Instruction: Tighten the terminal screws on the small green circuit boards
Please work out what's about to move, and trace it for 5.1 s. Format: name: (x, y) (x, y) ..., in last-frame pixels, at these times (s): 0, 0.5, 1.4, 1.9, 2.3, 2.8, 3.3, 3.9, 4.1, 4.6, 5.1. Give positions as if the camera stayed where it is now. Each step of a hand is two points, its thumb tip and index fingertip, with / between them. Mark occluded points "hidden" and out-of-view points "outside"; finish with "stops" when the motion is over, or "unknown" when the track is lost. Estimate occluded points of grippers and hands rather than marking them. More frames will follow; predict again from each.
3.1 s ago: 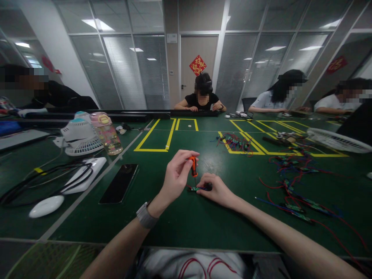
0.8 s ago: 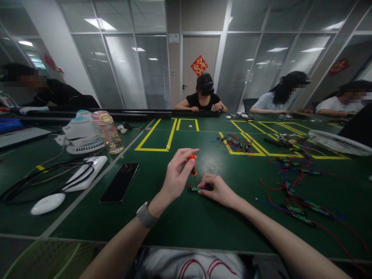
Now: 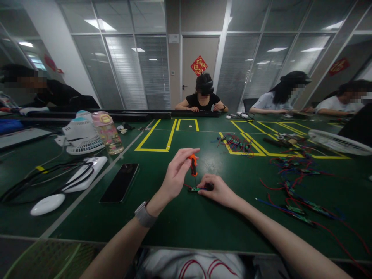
left hand: (191, 160)/(200, 151) (197, 164)/(199, 157) (196, 162)/(197, 156) (192, 158)/(194, 153) (192, 160)/(196, 150) (190, 159)/(197, 152) (204, 167)/(206, 158) (202, 161)/(210, 154) (199, 160)/(201, 153) (199, 158)/(205, 152) (198, 156)/(208, 149)

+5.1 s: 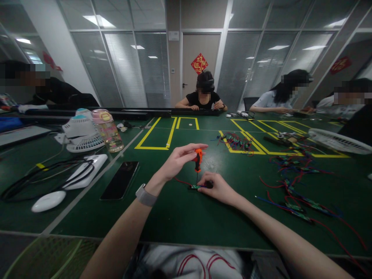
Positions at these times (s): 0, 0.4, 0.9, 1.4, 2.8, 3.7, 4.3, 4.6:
left hand: (198, 153)/(208, 147) (200, 155)/(206, 149) (201, 155)/(210, 149) (204, 159)/(208, 150) (207, 160)/(210, 152) (207, 163)/(209, 155) (203, 161)/(207, 154) (199, 158)/(209, 150)

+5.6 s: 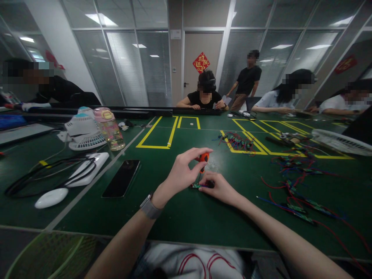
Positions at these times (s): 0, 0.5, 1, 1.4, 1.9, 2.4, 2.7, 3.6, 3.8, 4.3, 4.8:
orange and black screwdriver: (203, 164) (200, 164) (198, 161) (196, 161) (198, 163) (201, 165) (198, 160) stops
left hand: (205, 163)/(214, 152) (206, 162)/(209, 152) (199, 155)/(205, 146) (200, 155)/(201, 147) (202, 157)/(207, 147) (206, 162)/(209, 152) (200, 159)/(205, 147) (202, 157)/(207, 145) (205, 159)/(206, 150) (201, 157)/(206, 147) (199, 154)/(205, 148)

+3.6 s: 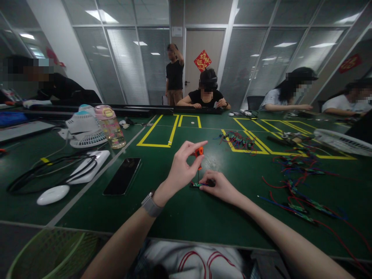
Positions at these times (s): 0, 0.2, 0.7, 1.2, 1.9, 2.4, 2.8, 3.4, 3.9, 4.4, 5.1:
left hand: (203, 156)/(208, 144) (206, 158)/(207, 149) (203, 155)/(207, 146) (200, 153)/(207, 146) (197, 152)/(206, 142) (203, 155)/(206, 149) (196, 151)/(204, 141) (203, 155)/(205, 146) (200, 153)/(207, 145) (195, 150)/(204, 140) (197, 150)/(204, 146)

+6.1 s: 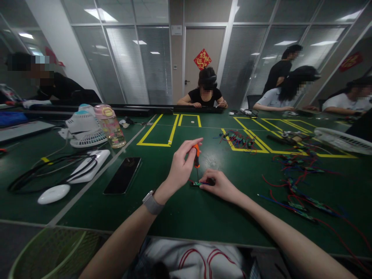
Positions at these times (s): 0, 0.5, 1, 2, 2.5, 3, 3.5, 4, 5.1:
left hand: (196, 149)/(204, 140) (200, 151)/(206, 144) (201, 152)/(206, 148) (194, 149)/(205, 141) (203, 154)/(209, 147) (197, 150)/(205, 142) (198, 150)/(205, 145) (201, 152)/(206, 143) (195, 148)/(204, 143)

